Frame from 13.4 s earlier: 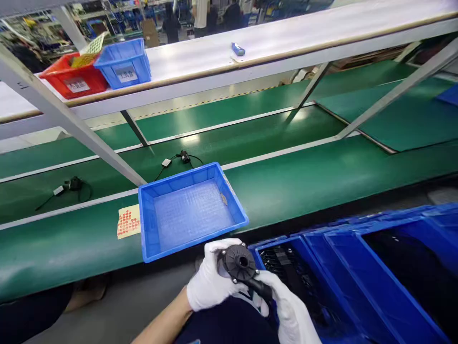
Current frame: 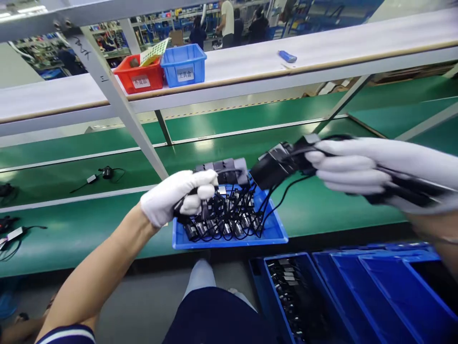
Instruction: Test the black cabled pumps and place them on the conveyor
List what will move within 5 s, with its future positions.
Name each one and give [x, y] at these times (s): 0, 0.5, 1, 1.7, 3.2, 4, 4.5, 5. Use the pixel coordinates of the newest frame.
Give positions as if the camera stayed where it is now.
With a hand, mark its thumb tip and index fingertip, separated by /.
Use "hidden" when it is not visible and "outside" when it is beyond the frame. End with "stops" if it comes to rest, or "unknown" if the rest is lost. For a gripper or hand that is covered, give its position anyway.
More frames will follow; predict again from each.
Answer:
black cabled pump: hidden hidden hidden [198, 203] [224, 195] [189, 176] [228, 204] [234, 208]
bunch of black cables with adapters: [218, 174] outside [213, 279] hidden hidden hidden hidden hidden
left hand: [216, 174]/[212, 186] outside [216, 305]/[212, 299] [196, 192]/[195, 190] [219, 182]/[233, 186] [186, 175]/[194, 174] [223, 196]/[243, 210] [231, 200]/[245, 211]

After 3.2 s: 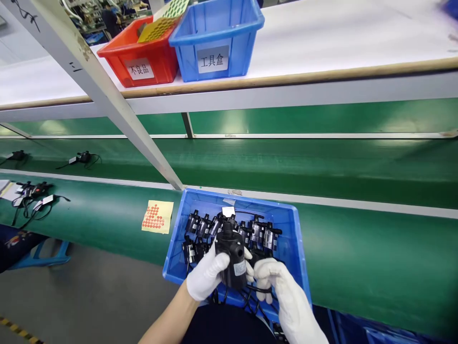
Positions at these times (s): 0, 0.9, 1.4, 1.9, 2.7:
black cabled pump: [232, 258] [178, 243] [229, 310] [236, 327] [240, 331]
left hand: [225, 256]/[248, 251] [173, 247]/[190, 235] [223, 300]/[253, 333] [235, 322]/[255, 335] [238, 328]/[259, 341]
right hand: [272, 274]/[259, 280] [278, 285]/[280, 311] outside/[241, 326] outside outside

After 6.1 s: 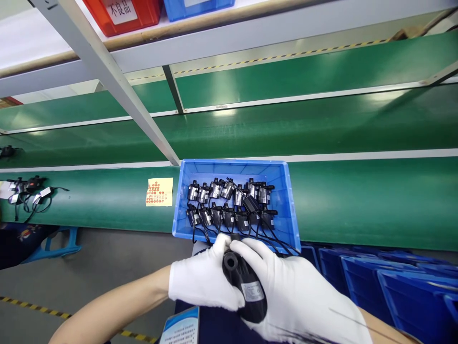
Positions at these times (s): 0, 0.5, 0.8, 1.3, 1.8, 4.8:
black cabled pump: [245, 283] [242, 285] [243, 285] [244, 261] [245, 233] [257, 115]
right hand: [254, 295]/[230, 244] [256, 286]/[230, 242] [254, 297]/[230, 244] [250, 273]/[241, 223] unknown

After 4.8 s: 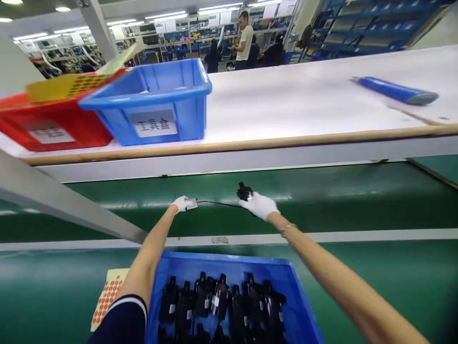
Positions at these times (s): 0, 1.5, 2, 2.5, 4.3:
black cabled pump: [245, 193] [200, 327] stops
black cabled pump: hidden outside hidden hidden [376, 200]

